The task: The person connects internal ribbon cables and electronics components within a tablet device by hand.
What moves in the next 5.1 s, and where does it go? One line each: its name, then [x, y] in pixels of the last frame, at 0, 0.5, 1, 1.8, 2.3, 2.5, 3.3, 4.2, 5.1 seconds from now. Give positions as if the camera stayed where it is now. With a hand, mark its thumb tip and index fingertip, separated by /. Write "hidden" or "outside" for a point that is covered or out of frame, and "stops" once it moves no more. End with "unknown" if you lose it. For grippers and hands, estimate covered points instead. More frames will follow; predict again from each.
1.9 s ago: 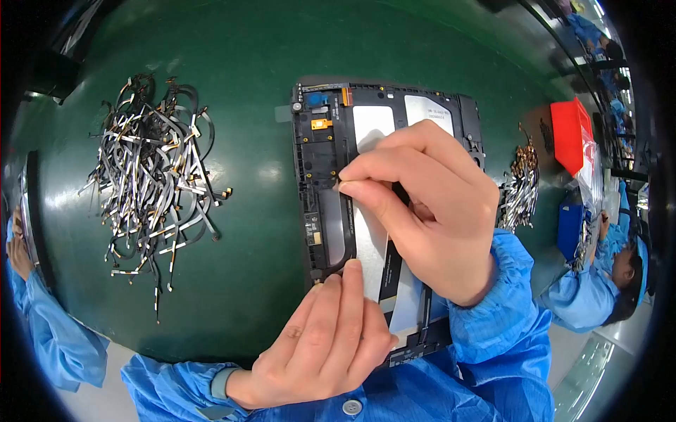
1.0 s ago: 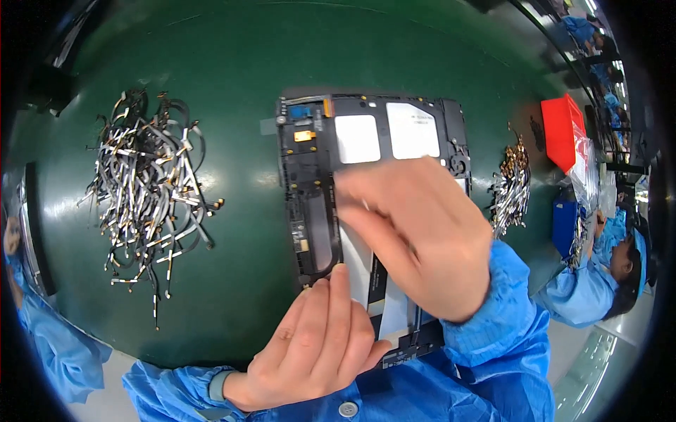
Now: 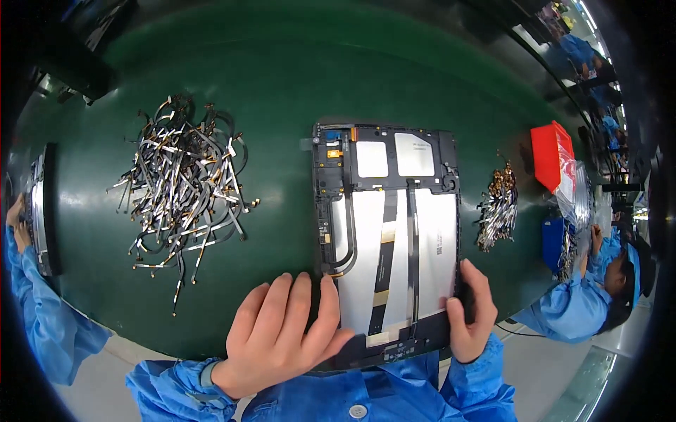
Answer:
open tablet chassis: [388, 241] [407, 56] outside outside stops
bunch of gold-tipped ribbon cables: [497, 207] [497, 207] [489, 198] [480, 189] [430, 189] [447, 201] [452, 196] [439, 196] [430, 203]
pile of small black caps: hidden hidden hidden [506, 153] [506, 153] [507, 155] [514, 165] [520, 165] [520, 165]
left hand: [351, 329]/[318, 283] [293, 244]/[272, 162] [418, 383]/[434, 379] [490, 236]/[505, 206] [446, 276]/[467, 229] [462, 272]/[475, 255] [457, 268]/[472, 261] [470, 261]/[459, 217] [484, 257]/[475, 217]
right hand: [448, 302]/[462, 265] [494, 97]/[485, 71] [402, 8]/outside unknown

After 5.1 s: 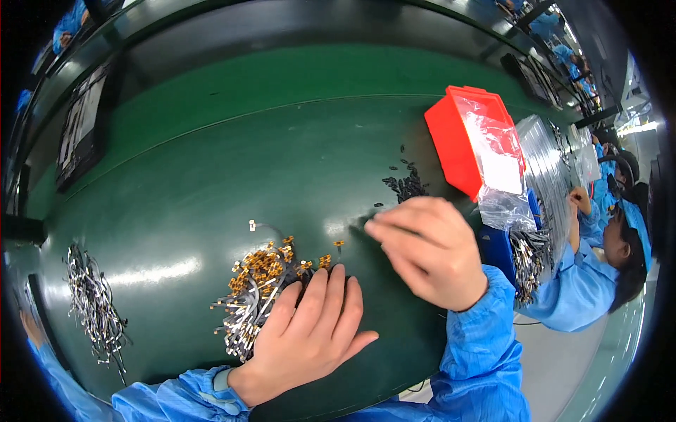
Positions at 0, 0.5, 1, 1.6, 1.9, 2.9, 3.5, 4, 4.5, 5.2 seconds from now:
small black oval cap: hidden [379, 231] [337, 243] [340, 243] [341, 243] hidden hidden [352, 244] stops
small black oval cap: [378, 205] [378, 205] [378, 205] [378, 205] [378, 205] [378, 205] [378, 205] [378, 205] [374, 206] [366, 222]
left hand: [369, 330]/[345, 284] [370, 332]/[341, 281] [379, 335]/[341, 283] [380, 340]/[341, 292] [373, 341]/[346, 307] [361, 332]/[335, 305] [355, 329]/[329, 300] [362, 338]/[333, 298] [359, 338]/[328, 296] [364, 338]/[336, 299]
right hand: [399, 243]/[383, 224] [389, 237]/[391, 226] [355, 251]/[351, 240] [355, 266]/[344, 251] [369, 265]/[350, 242] [375, 279]/[347, 254] [374, 286]/[342, 267] [443, 213]/[434, 190] [385, 213]/[384, 202] [389, 236]/[381, 221]

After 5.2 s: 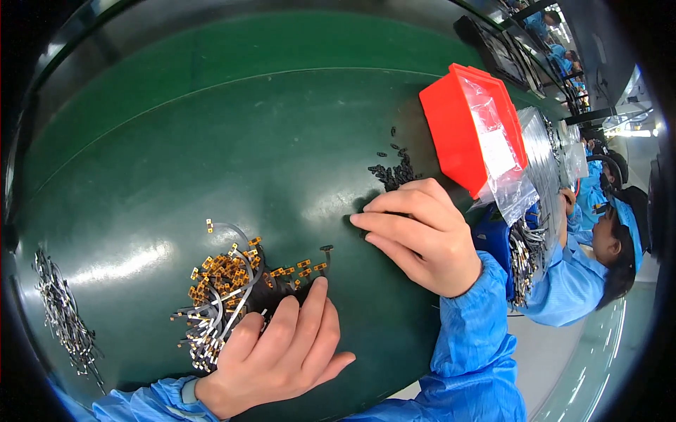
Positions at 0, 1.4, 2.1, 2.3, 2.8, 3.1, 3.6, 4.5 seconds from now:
bunch of gold-tipped ribbon cables: [225, 301] [232, 302] [226, 297] [223, 298] [228, 296] [226, 297] [236, 301] [240, 302]
small black oval cap: [351, 219] [323, 267] [326, 264] [326, 264] [326, 264] [326, 264] [326, 264] hidden
small black oval cap: [414, 209] [414, 209] [415, 203] [416, 201] [420, 221] [419, 220] [424, 222] hidden
right hand: [377, 233]/[369, 217] [355, 296]/[334, 271] [423, 218]/[420, 199] [427, 217]/[422, 201] [434, 225]/[436, 205] [425, 226]/[427, 218] [427, 228]/[430, 219] [358, 285]/[335, 254]

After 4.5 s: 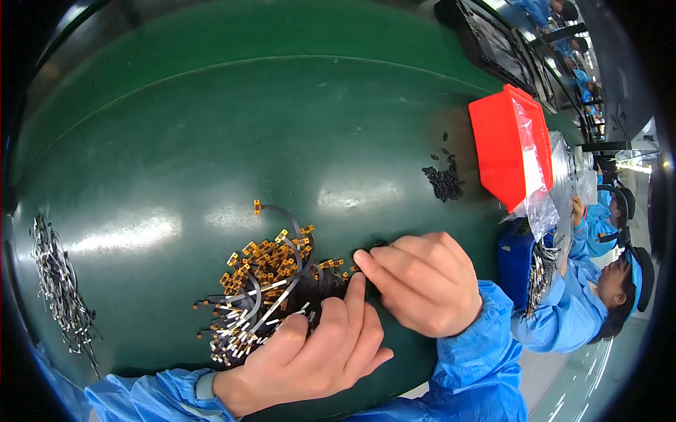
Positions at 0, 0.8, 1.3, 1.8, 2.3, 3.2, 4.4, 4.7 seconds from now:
bunch of gold-tipped ribbon cables: [262, 295] [254, 295] stops
left hand: [383, 346]/[346, 309] [378, 345]/[342, 304] [357, 333]/[336, 299] [359, 339]/[333, 298] [362, 338]/[329, 305] [361, 338]/[326, 307] [365, 352]/[333, 308] [368, 347]/[335, 308]
right hand: [385, 287]/[370, 253] [372, 290]/[361, 260] [434, 137]/[439, 140] [428, 266]/[428, 245] [403, 266]/[406, 258] [397, 236]/[408, 242] [425, 228]/[430, 219] [415, 236]/[420, 224]

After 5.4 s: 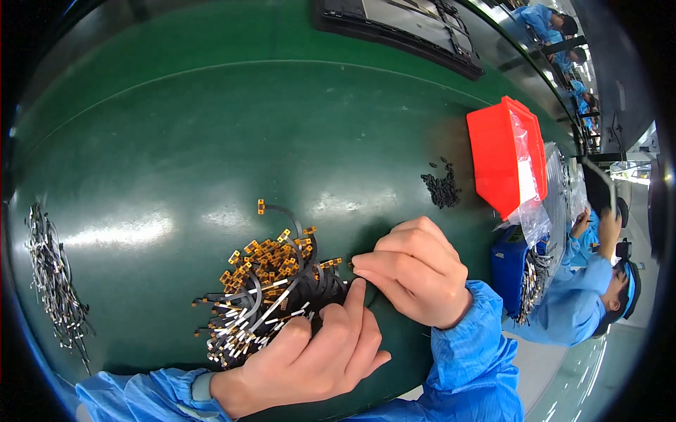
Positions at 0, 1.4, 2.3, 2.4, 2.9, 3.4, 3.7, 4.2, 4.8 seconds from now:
bunch of gold-tipped ribbon cables: [262, 293] [284, 305] [275, 325] stops
black ribbon cable with silver end: hidden [371, 344] [328, 393] [326, 402] outside outside outside outside hidden
left hand: [381, 347]/[345, 315] [338, 358]/[339, 341] outside/[331, 412] outside/[327, 419] outside outside outside outside [308, 272]/[324, 257]
right hand: [361, 274]/[361, 260] [383, 364]/[382, 345] outside outside outside outside outside [555, 184]/[556, 184] [512, 69]/[508, 56]

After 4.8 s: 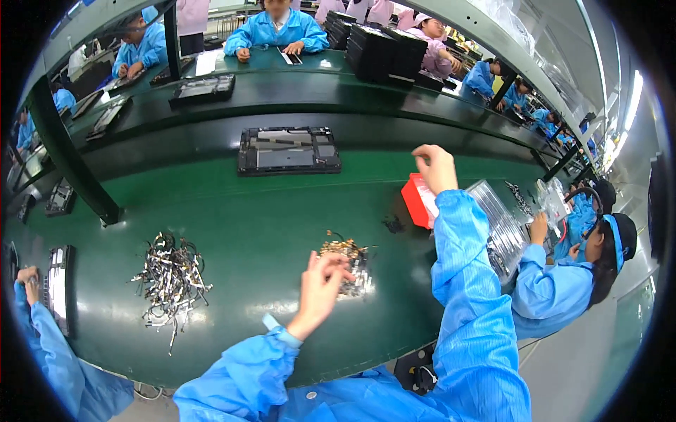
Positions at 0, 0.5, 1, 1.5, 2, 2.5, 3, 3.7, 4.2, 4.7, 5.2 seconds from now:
open tablet chassis: [288, 150] [280, 154] [291, 216] [304, 328] [294, 330] stops
black ribbon cable with silver end: hidden hidden [271, 297] [236, 379] [284, 397] [270, 344] [270, 347] [270, 346] [269, 347] [272, 347] [271, 342]
left hand: [339, 264]/[345, 259] [233, 153]/[239, 152] [273, 312]/[285, 309] [236, 413]/[247, 410] [282, 408]/[292, 403] [258, 389]/[248, 371] [260, 378]/[259, 361] [256, 377]/[255, 365] [252, 377]/[257, 366] [290, 380]/[286, 374] [288, 372]/[282, 370]
right hand: [418, 158]/[415, 152] [317, 162]/[330, 141] [345, 164]/[329, 138] [306, 274]/[279, 246] [302, 395]/[278, 393] [273, 337]/[268, 331] [276, 344]/[268, 335] [278, 341]/[267, 334] [276, 343]/[267, 337] [276, 345]/[265, 338] [278, 341]/[267, 331]

